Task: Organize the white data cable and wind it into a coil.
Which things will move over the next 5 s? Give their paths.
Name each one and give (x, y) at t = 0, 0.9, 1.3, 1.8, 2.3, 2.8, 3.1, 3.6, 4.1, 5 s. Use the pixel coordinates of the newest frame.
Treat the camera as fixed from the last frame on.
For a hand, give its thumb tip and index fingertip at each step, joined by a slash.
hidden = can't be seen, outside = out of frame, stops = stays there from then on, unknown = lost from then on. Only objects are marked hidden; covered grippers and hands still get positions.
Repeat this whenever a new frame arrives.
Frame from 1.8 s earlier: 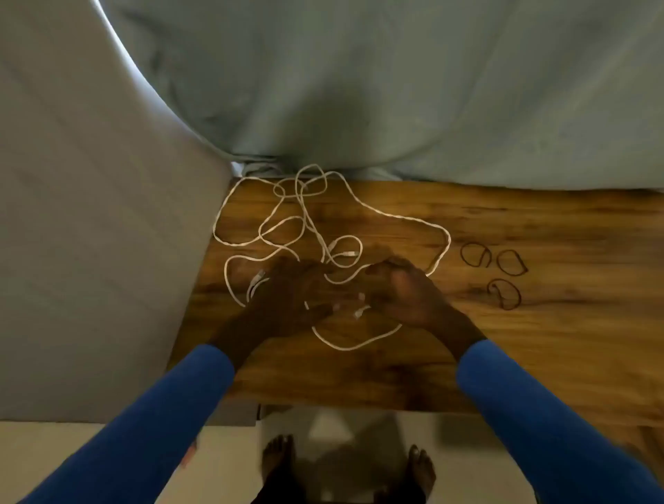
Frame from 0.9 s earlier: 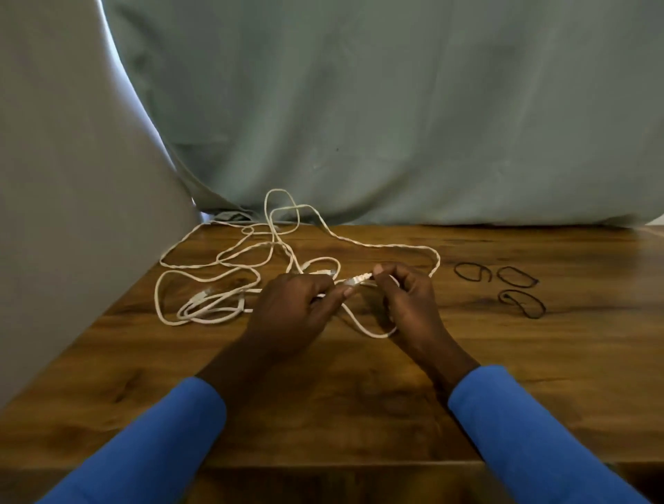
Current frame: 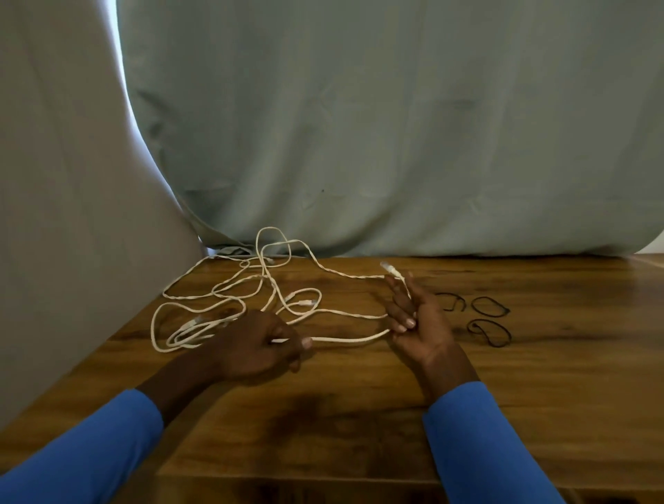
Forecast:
white data cable: (342, 340) (334, 298) (309, 294) (273, 274) (271, 240) (289, 201) (314, 253) (309, 277) (290, 266) (308, 262)
left hand: (312, 339)/(302, 363) (343, 304)/(351, 287) (243, 300)/(238, 294) (263, 247)/(253, 249) (254, 261)/(255, 279) (236, 164)/(239, 170) (288, 208)/(285, 211) (283, 291)/(282, 273) (145, 235)/(128, 234) (203, 150)/(191, 165)
right hand: (404, 275)/(382, 274) (361, 273)/(334, 286) (413, 293)/(413, 290) (278, 281)/(296, 275) (312, 202)/(299, 224) (327, 253)/(322, 269) (316, 252)/(306, 270) (321, 269)/(325, 277) (337, 270)/(342, 276) (350, 269)/(353, 269)

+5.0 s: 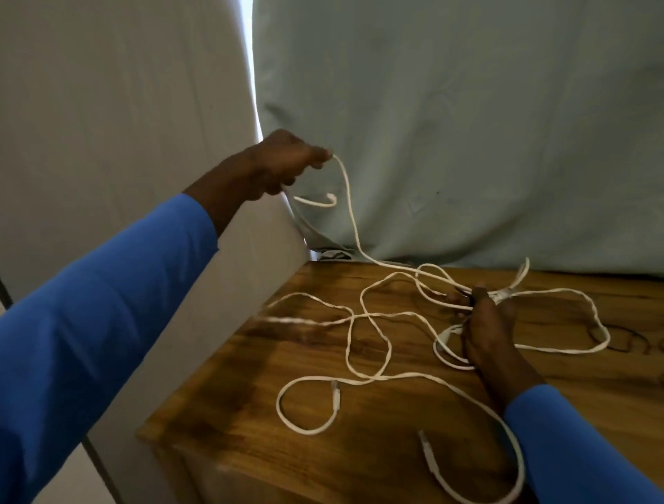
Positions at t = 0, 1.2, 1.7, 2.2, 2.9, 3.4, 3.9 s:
white data cable: (436, 276) (577, 337) (541, 339) (581, 323) (643, 379) (574, 344) (533, 339)
left hand: (329, 155)/(315, 172) (452, 342)/(443, 312) (512, 302)/(505, 273) (568, 347)/(536, 229) (602, 393)/(603, 298) (601, 360)/(603, 378) (526, 323)/(529, 347)
right hand: (476, 285)/(482, 286) (579, 309)/(585, 320) (557, 300)/(534, 299) (553, 333)/(569, 326) (652, 277)/(629, 296) (613, 249)/(587, 284) (574, 272)/(571, 303)

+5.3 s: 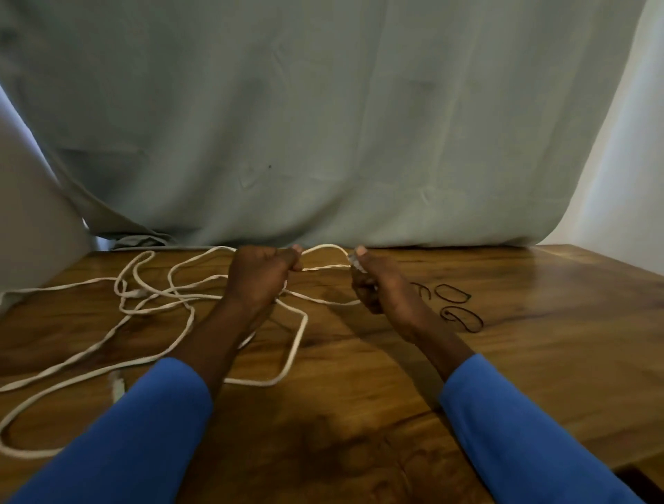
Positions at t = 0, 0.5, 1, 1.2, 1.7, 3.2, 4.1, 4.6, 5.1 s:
white data cable: (303, 291) (344, 322) (343, 321) (347, 327) (363, 290) (323, 275) (350, 293) (342, 298) (346, 301)
left hand: (300, 244)/(303, 268) (346, 279)/(351, 308) (341, 263)/(346, 285) (351, 282)/(360, 303) (366, 312)/(388, 301) (305, 271)/(317, 267) (344, 288)/(348, 278) (324, 258)/(334, 287) (327, 262)/(345, 253)
right hand: (354, 248)/(366, 286) (342, 251)/(331, 293) (349, 244)/(317, 279) (351, 252)/(336, 282) (388, 232)/(378, 255) (298, 290)/(306, 306) (365, 245)/(373, 277) (358, 244)/(372, 277) (350, 247)/(369, 278)

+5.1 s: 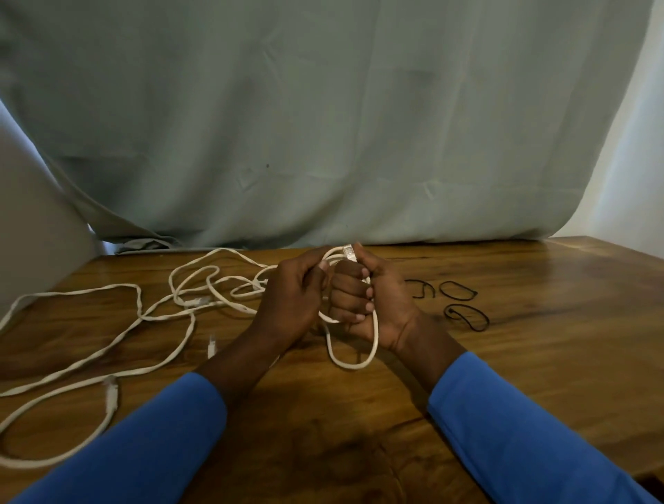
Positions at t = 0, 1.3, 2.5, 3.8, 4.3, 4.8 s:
white data cable: (342, 301) (383, 278) (358, 271) (310, 281) (321, 280) (329, 271)
left hand: (323, 262)/(341, 252) (303, 280)/(300, 290) (356, 291)/(362, 289) (289, 235)/(277, 258) (318, 260)/(303, 272) (308, 258)/(311, 263)
right hand: (345, 246)/(364, 278) (406, 223)/(400, 254) (369, 231)/(353, 271) (279, 308)/(302, 313) (287, 306)/(307, 319) (309, 288)/(302, 300)

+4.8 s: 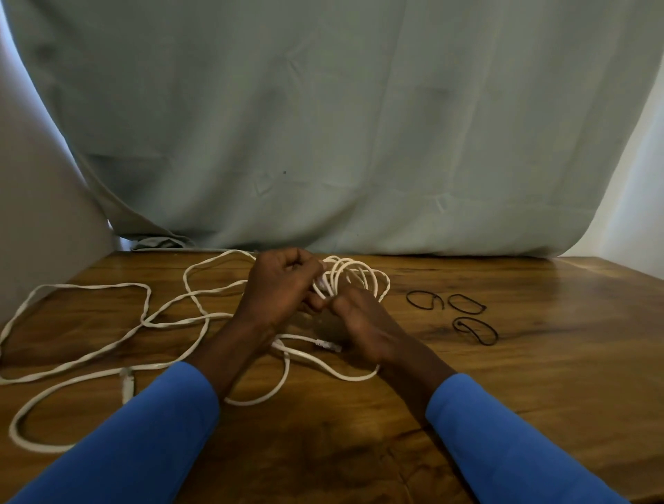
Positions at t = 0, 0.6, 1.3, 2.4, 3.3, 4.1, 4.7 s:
white data cable: (342, 276) (344, 275) (375, 279) (343, 298) (333, 314) (317, 320) (400, 280)
left hand: (322, 263)/(325, 268) (335, 259)/(333, 277) (396, 308)/(370, 304) (318, 276)/(337, 293) (325, 255)/(340, 266) (318, 267)/(328, 279) (376, 323)/(377, 325)
right hand: (323, 292)/(314, 304) (324, 281)/(307, 295) (397, 242)/(391, 261) (353, 256)/(363, 278) (337, 264)/(349, 290) (321, 274)/(323, 286) (427, 244)/(431, 257)

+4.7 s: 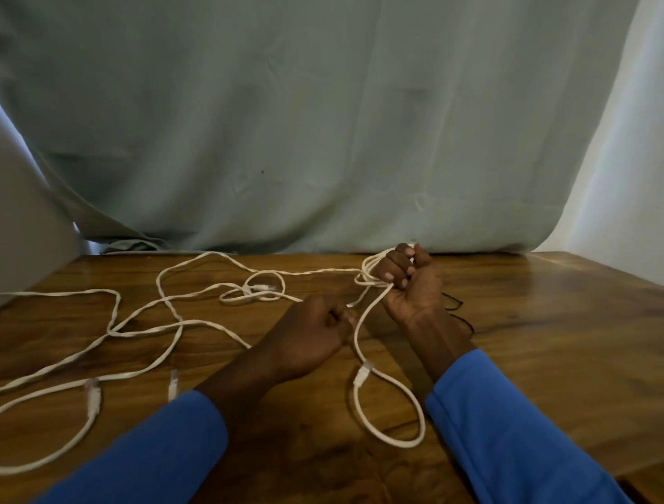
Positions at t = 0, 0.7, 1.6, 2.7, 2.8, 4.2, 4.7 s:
white data cable: (379, 279) (384, 277) (323, 279) (364, 283) (363, 284) (321, 304) (324, 288)
left hand: (355, 322)/(356, 324) (311, 316)/(293, 333) (306, 278)/(325, 268) (347, 302)/(358, 282) (344, 304)/(361, 285) (299, 276)/(315, 263) (324, 272)/(315, 269)
right hand: (404, 242)/(408, 255) (412, 221)/(406, 244) (310, 272)/(308, 298) (374, 243)/(371, 264) (377, 245)/(371, 265) (322, 263)/(338, 290) (349, 250)/(347, 287)

